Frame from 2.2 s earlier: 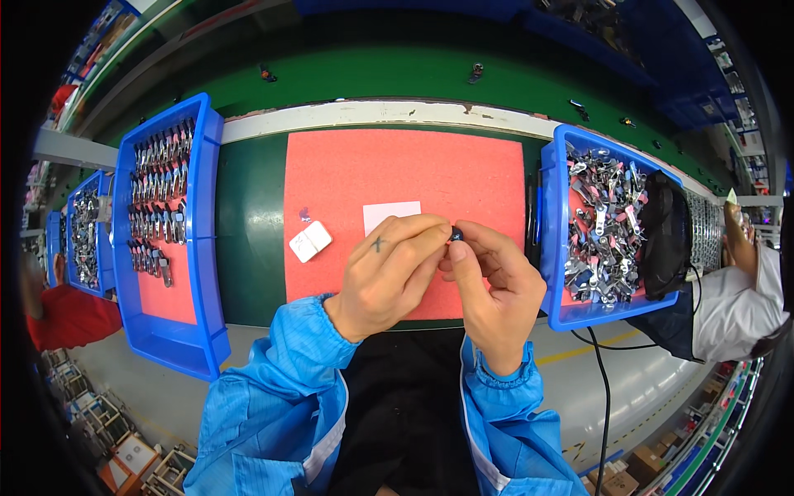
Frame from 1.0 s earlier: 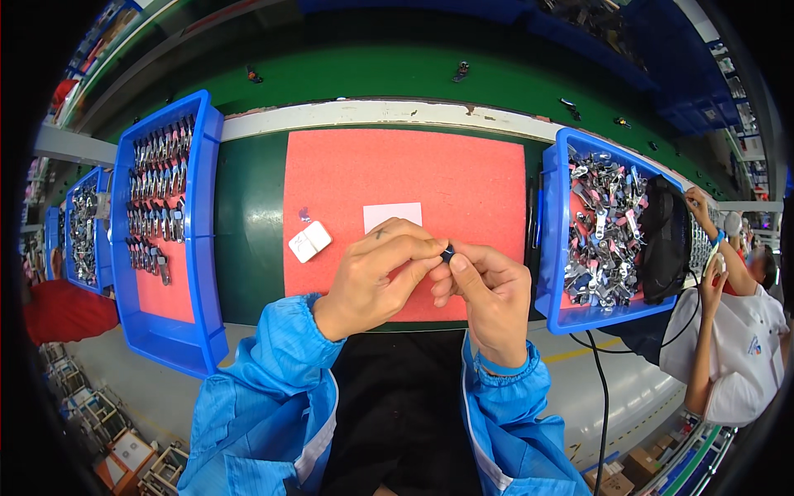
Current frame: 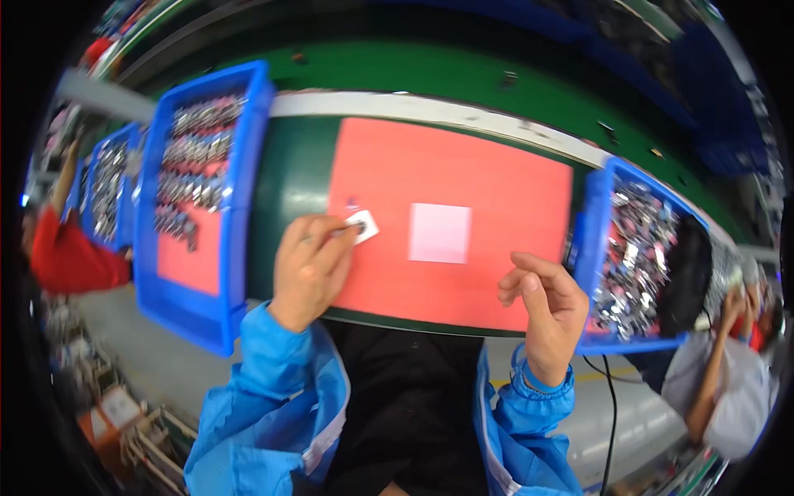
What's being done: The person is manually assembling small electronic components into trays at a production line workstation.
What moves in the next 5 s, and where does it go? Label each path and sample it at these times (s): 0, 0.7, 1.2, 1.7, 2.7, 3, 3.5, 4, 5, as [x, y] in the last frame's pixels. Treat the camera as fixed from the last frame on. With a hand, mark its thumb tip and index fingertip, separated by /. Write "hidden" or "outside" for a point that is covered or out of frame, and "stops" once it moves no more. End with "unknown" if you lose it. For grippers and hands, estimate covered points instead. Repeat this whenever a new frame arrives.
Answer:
dark blue earbud: [356, 228] [328, 221] [322, 230] [371, 209] [439, 224] [447, 245] [446, 255] [447, 246] [463, 271]
metal spring clip with blue tips: hidden hidden hidden [501, 259] [477, 253] [469, 259] [468, 265] [469, 260] [476, 282]
left hand: [343, 243]/[350, 232] [328, 231]/[325, 226] [334, 236]/[330, 233] [404, 230]/[396, 217] [417, 243]/[418, 221] [422, 259]/[429, 239] [427, 279]/[432, 252] [426, 271]/[426, 249] [444, 286]/[449, 268]
right hand: [522, 271]/[511, 253] [623, 239]/[635, 235] [600, 238]/[615, 241] [543, 286]/[524, 270] [483, 280]/[494, 272] [476, 282]/[491, 271] [475, 290]/[490, 270] [483, 279]/[496, 259] [460, 291]/[478, 258]

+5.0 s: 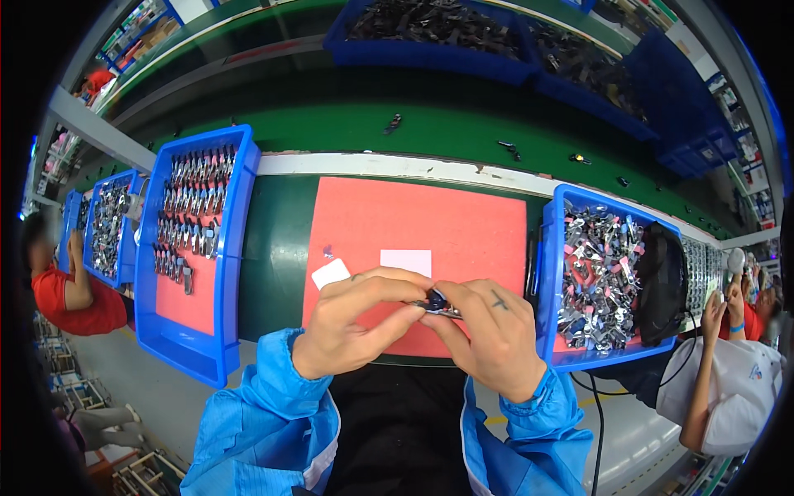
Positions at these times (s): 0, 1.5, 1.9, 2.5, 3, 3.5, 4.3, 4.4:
dark blue earbud: [434, 300] [213, 280] [213, 280] [213, 280] hidden hidden hidden hidden
metal spring clip with blue tips: [447, 310] [216, 296] [216, 296] [216, 296] [198, 271] [192, 269] stops
metal spring clip clamping an earbud: [187, 280] [186, 272] [195, 272] [187, 263] hidden hidden hidden hidden
dark blue earbud: [393, 124] [393, 124] [393, 124] [393, 124] [393, 124] [393, 124] [479, 190] [488, 251]
left hand: [415, 312]/[417, 295] [202, 285]/[196, 283] [201, 279]/[191, 279] [199, 280]/[187, 284] [206, 280]/[195, 285] [190, 264]/[179, 267] [472, 177]/[471, 169] [480, 231]/[483, 224]
right hand: [431, 317]/[443, 287] [459, 257]/[457, 261] unknown

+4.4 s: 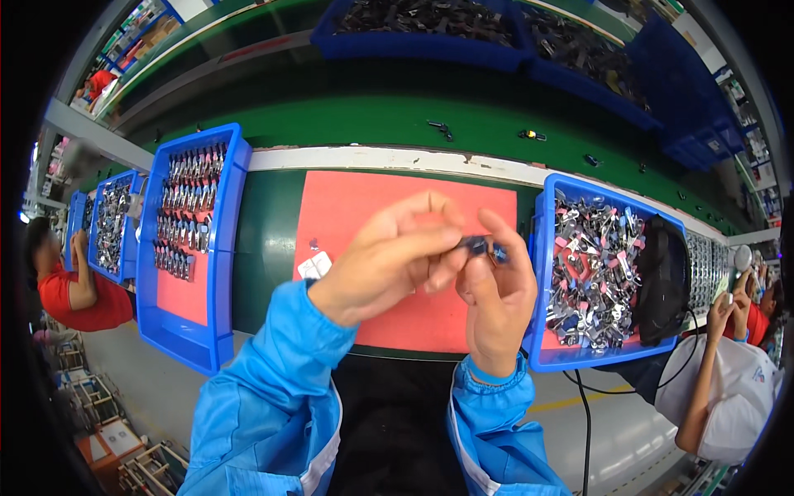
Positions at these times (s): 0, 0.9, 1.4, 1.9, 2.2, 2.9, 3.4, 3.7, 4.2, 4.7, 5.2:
dark blue earbud: [478, 246] [398, 256] [383, 266] [384, 273] [382, 274] [384, 279] [381, 291] [360, 292] [311, 264] [318, 265] [322, 266]
left hand: [447, 227]/[453, 220] [390, 274]/[391, 255] [379, 268]/[374, 254] [389, 284]/[391, 263] [385, 286]/[388, 267] [386, 288]/[390, 271] [384, 296]/[387, 286] [364, 301]/[366, 285] [316, 275]/[320, 264] [316, 273]/[316, 266] [311, 268]/[306, 267]
right hand: [469, 253]/[473, 235] [408, 267]/[401, 252] [399, 275]/[398, 252] [400, 280]/[409, 261] [395, 286]/[403, 265] [402, 292]/[401, 271] [404, 295]/[395, 281] [394, 300]/[384, 285] [464, 291]/[456, 274] [616, 278]/[615, 263] [574, 268]/[582, 263]

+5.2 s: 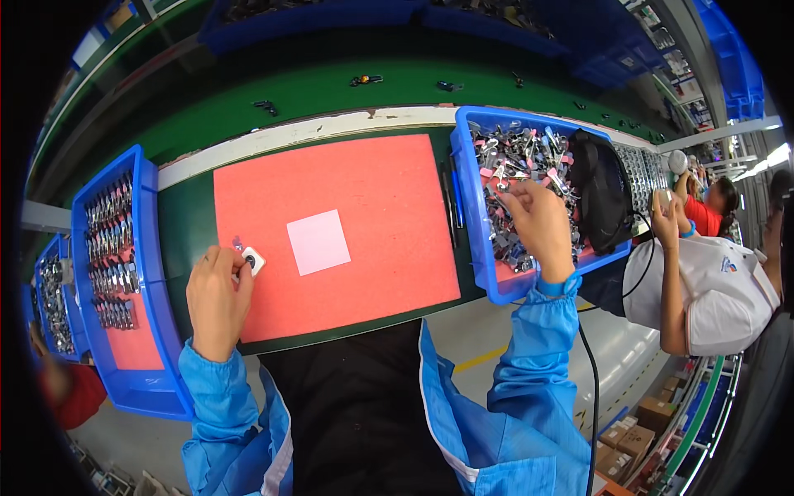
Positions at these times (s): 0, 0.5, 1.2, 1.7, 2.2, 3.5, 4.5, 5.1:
dark blue earbud: [249, 260] [247, 260] [277, 269] [276, 244] [274, 232] [306, 255] [337, 276] [273, 294]
metal spring clip with pink tips: hidden [514, 183] [499, 213] [362, 241] [344, 241] [312, 259] [340, 284] [249, 309]
left hand: [242, 269]/[237, 270] [234, 268]/[231, 264] [267, 276]/[257, 268] [263, 253]/[255, 245] [261, 250]/[257, 238] [290, 275]/[274, 250] [321, 286]/[313, 275] [262, 323]/[240, 299]
right hand: [508, 196]/[515, 191] [512, 191]/[521, 185] [499, 218]/[507, 214] [366, 252]/[367, 234] [366, 255]/[373, 233] [353, 271]/[354, 250] [343, 291]/[332, 265] [279, 302]/[277, 279]

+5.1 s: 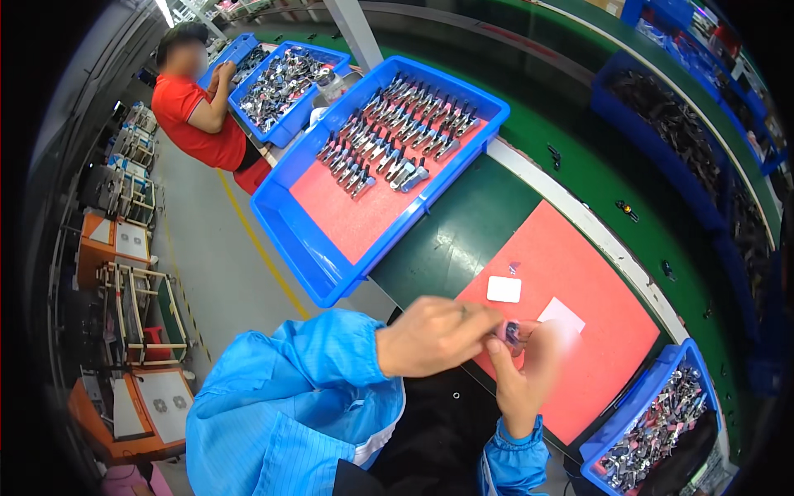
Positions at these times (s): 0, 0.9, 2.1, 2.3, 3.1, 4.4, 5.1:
metal spring clip with pink tips: [506, 332] [359, 197] [388, 200] stops
dark blue earbud with yellow insert: [628, 210] [628, 210] [593, 345] [580, 346] [573, 324] [576, 345] [574, 349]
left hand: [481, 337]/[495, 312] [364, 201]/[350, 196] [581, 351]/[604, 335] [566, 350]/[591, 336] [558, 324]/[574, 309] [552, 343]/[567, 337] [552, 347]/[568, 339]
right hand: [504, 339]/[521, 325] [552, 341]/[553, 340] [580, 359]/[587, 343] [566, 355]/[568, 343] [570, 348]/[579, 328] [561, 355]/[572, 335] [563, 360]/[571, 338]

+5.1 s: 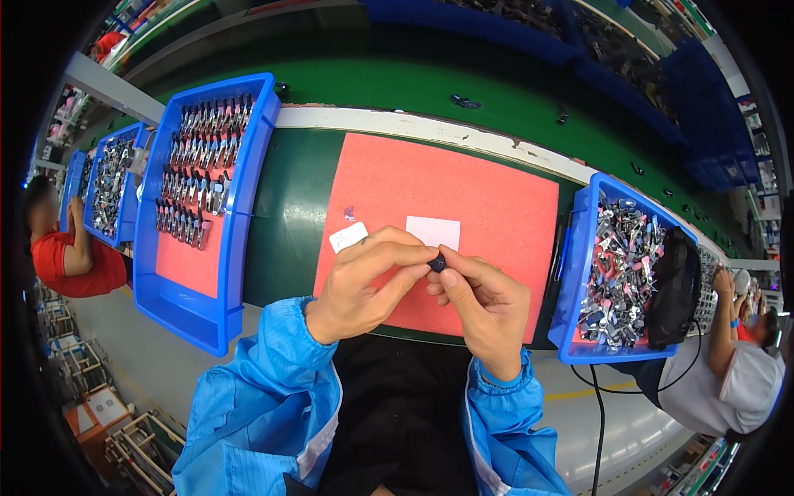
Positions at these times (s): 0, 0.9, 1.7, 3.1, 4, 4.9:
dark blue earbud with yellow insert: [437, 262] [375, 246] [345, 237] hidden [424, 224] [416, 243]
metal spring clip with pink tips: hidden hidden hidden [472, 277] [439, 279] [450, 266]
left hand: [422, 269]/[431, 253] [370, 259]/[372, 244] [340, 243]/[336, 239] [373, 267]/[376, 262] [417, 227]/[418, 218] [405, 261]/[402, 239]
right hand: [445, 275]/[441, 248] [444, 281]/[438, 256] [646, 274]/[648, 265] [483, 284]/[481, 284] [452, 292]/[456, 290] [448, 283]/[461, 276]

